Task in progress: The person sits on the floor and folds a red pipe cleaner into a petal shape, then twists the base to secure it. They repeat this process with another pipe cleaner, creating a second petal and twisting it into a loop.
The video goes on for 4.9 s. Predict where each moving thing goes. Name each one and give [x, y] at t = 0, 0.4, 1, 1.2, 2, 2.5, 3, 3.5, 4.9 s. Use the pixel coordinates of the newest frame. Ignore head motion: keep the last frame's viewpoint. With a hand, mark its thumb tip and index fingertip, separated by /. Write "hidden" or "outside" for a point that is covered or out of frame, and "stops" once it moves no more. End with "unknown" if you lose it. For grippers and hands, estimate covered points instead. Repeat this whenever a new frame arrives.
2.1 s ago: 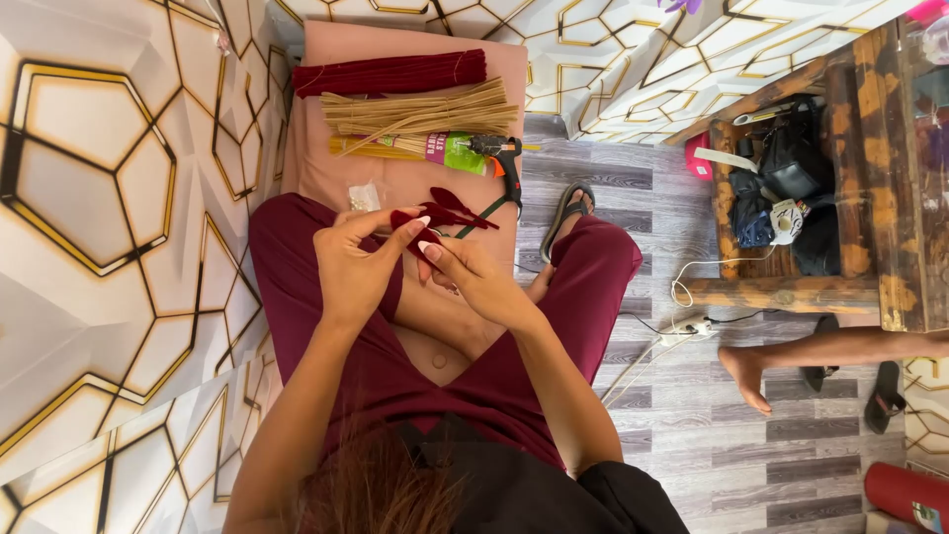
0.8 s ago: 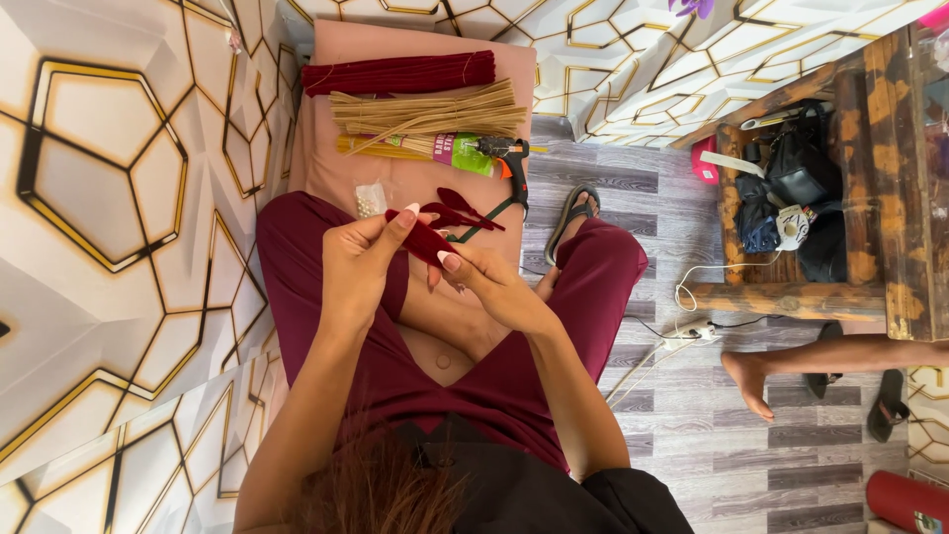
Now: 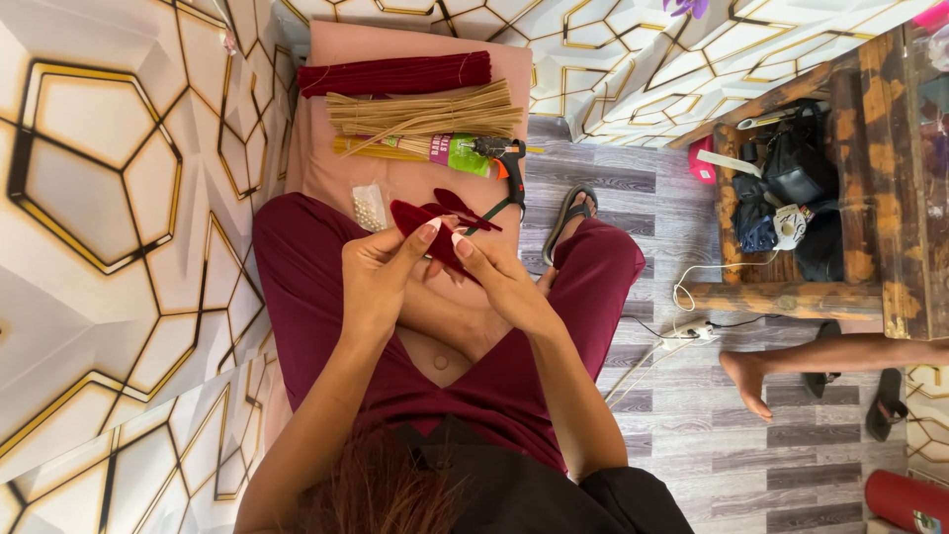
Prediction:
red pipe cleaner petal: [430, 237] [423, 235] [421, 235] [421, 232] [435, 242] [423, 236] [420, 235] [429, 237] [397, 227]
left hand: [437, 228]/[443, 222] [431, 216]/[438, 207] [433, 215]/[443, 213] [432, 209]/[443, 213] [453, 236]/[454, 258] [439, 221]/[450, 220] [453, 252]/[440, 215] [293, 157]/[310, 162] [426, 234]/[432, 246]
right hand: [452, 238]/[432, 271] [447, 243]/[444, 233] [448, 252]/[439, 249] [444, 254]/[432, 253] [446, 276]/[439, 275] [442, 266]/[439, 269] [442, 271]/[438, 276] [446, 269]/[440, 268] [422, 247]/[431, 241]

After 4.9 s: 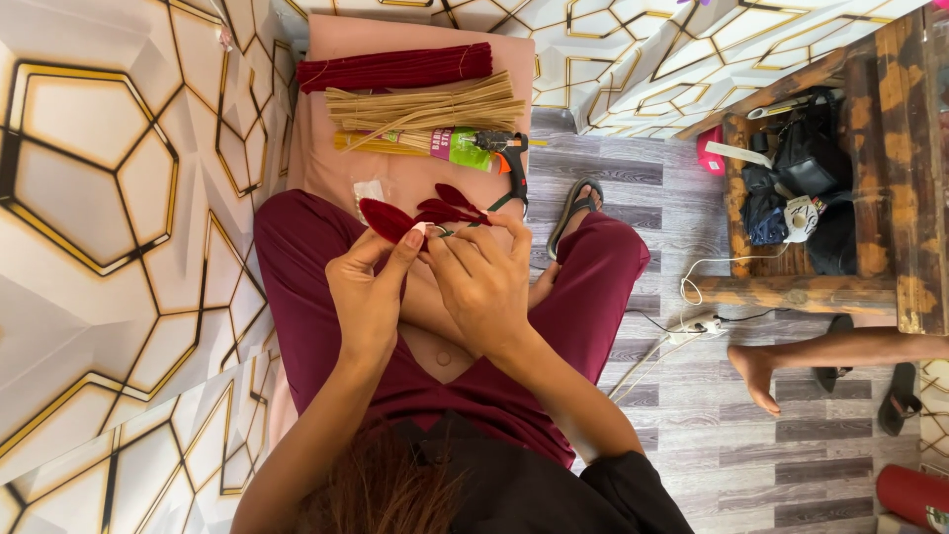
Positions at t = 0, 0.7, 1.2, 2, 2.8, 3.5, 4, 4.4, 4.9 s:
red pipe cleaner petal: [394, 225] [403, 233] [405, 228] [408, 223] [417, 227] [405, 249] [411, 253] [424, 253] [425, 258]
left hand: [424, 232]/[430, 244] [422, 216]/[421, 222] [423, 232]/[417, 215] [367, 194]/[374, 191] [331, 189]/[345, 194] [418, 242]/[420, 238] [415, 264]/[419, 259] [410, 252]/[408, 249] [401, 254]/[401, 251]
right hand: [420, 246]/[429, 239] [428, 250]/[436, 246] [434, 244]/[442, 239] [431, 239]/[438, 236] [446, 242]/[454, 239] [432, 254]/[435, 250] [434, 251]/[433, 249] [436, 246]/[438, 250] [433, 254]/[432, 249]

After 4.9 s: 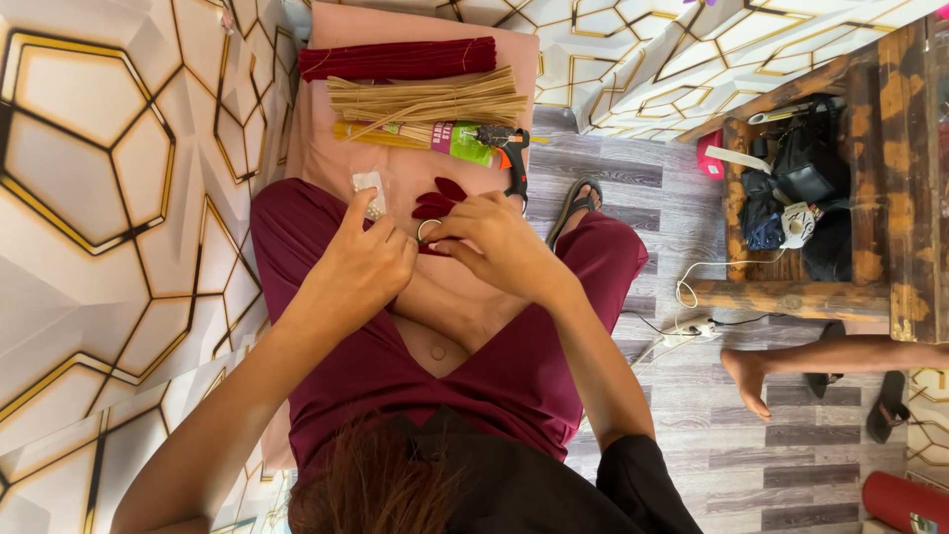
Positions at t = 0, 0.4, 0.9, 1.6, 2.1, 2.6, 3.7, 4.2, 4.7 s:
red pipe cleaner petal: [427, 249] [427, 230] [451, 258] [431, 233] [458, 260] [427, 212] [446, 287] [462, 203] [469, 192]
left hand: [403, 244]/[403, 241] [418, 229]/[415, 223] [432, 264]/[428, 272] [406, 230]/[407, 222] [447, 270]/[443, 270] [422, 211]/[416, 206] [450, 292]/[453, 317] [449, 209]/[453, 193] [454, 194]/[462, 184]
right hand: [435, 244]/[435, 240] [428, 232]/[435, 230] [450, 267]/[453, 264] [439, 242]/[438, 238] [454, 259]/[457, 246] [429, 217]/[436, 216] [452, 287]/[457, 273] [465, 208]/[473, 208] [479, 192]/[477, 199]

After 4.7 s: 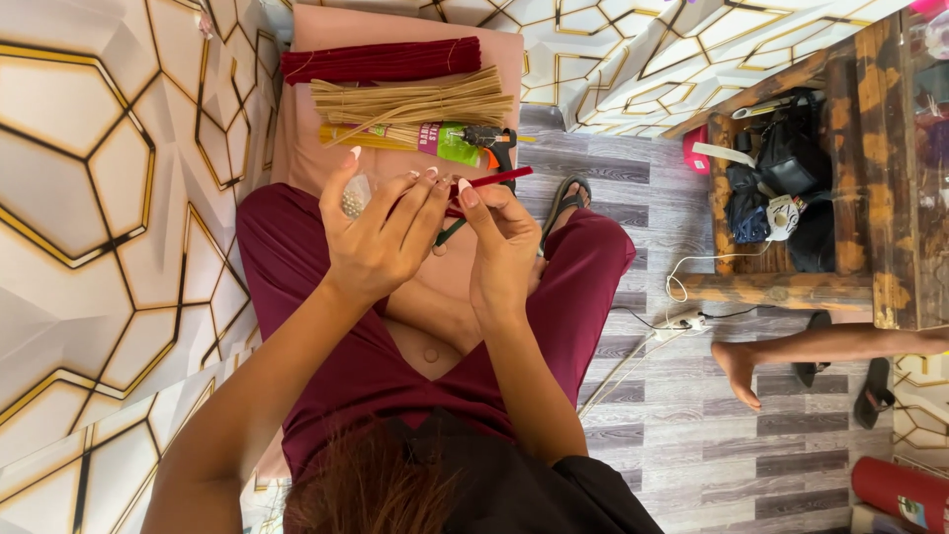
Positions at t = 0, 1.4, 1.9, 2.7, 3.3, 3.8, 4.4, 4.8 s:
red pipe cleaner petal: [452, 191] [450, 280] [437, 233] [428, 268] [427, 244] [424, 209] stops
left hand: [437, 194]/[446, 184] [469, 276]/[472, 272] [459, 253]/[442, 196] [428, 277]/[434, 284] [424, 240]/[423, 259] [439, 207]/[438, 188] [454, 222]/[449, 195] [427, 181]/[426, 202]
right hand: [463, 191]/[461, 199] [485, 262]/[471, 253] [473, 215]/[479, 223] [455, 287]/[444, 277] [443, 250]/[445, 245] [443, 250]/[449, 229] [445, 250]/[440, 261] [441, 245]/[437, 255]

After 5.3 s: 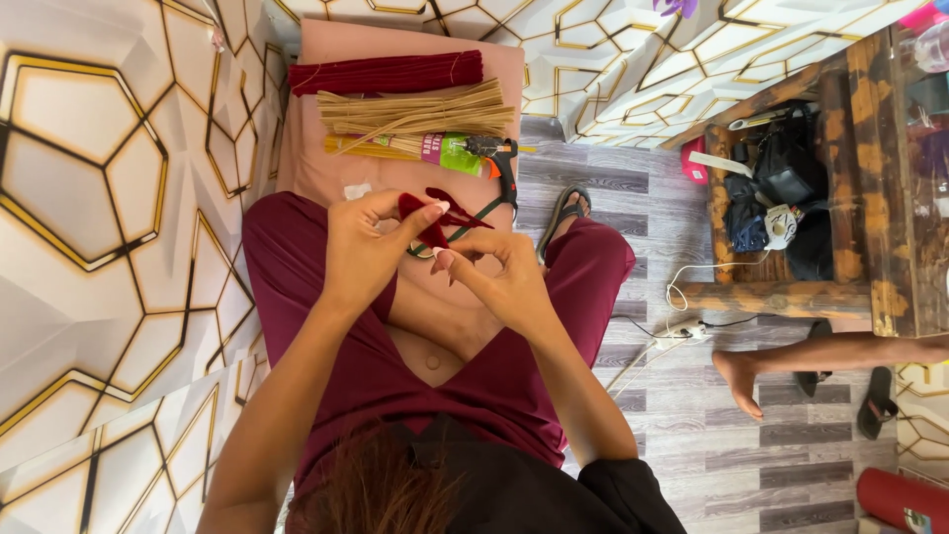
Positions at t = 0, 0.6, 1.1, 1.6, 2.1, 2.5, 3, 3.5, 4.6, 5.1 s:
red pipe cleaner petal: [424, 221] [426, 221] [427, 212] [426, 229] [458, 220] [438, 236] [435, 247] [433, 238] [442, 240] [442, 246]
left hand: [446, 210]/[441, 206] [436, 191]/[433, 202] [398, 202]/[411, 234] [424, 216]/[419, 200] [328, 178]/[294, 154] [414, 215]/[417, 211] [407, 231]/[382, 203] [451, 240]/[426, 195] [446, 235]/[428, 199] [420, 221]/[435, 195]
right hand: [440, 259]/[435, 265] [441, 256]/[436, 258] [443, 240]/[450, 231] [438, 259]/[441, 253] [470, 254]/[474, 251] [450, 264]/[450, 261] [452, 273]/[450, 275] [452, 272]/[450, 271] [449, 274]/[451, 285] [446, 281]/[446, 292]

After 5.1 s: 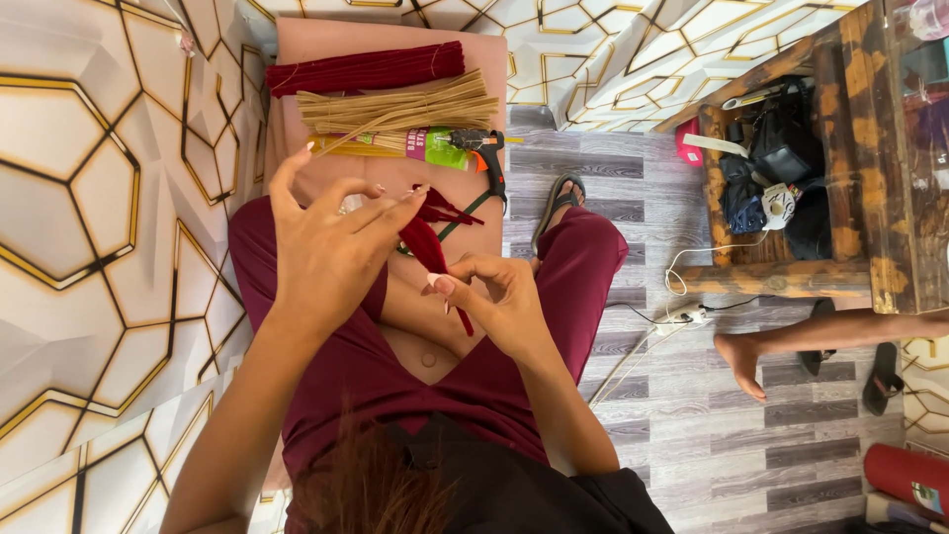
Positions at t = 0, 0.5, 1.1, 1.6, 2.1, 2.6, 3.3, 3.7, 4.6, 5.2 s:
left hand: [401, 221]/[414, 195] [469, 277]/[449, 207] [457, 241]/[443, 225] [422, 226]/[417, 217] [426, 237]/[425, 236] [433, 242]/[423, 245] [438, 248]/[426, 246] [430, 242]/[420, 234] [419, 252]/[419, 243] [417, 243]/[416, 239]
right hand: [429, 282]/[430, 294] [441, 273]/[439, 273] [437, 275]/[437, 267] [427, 270]/[427, 264] [441, 251]/[446, 254] [439, 248]/[444, 253] [440, 247]/[441, 249] [439, 242]/[437, 245] [433, 233]/[426, 243] [432, 249]/[427, 253]

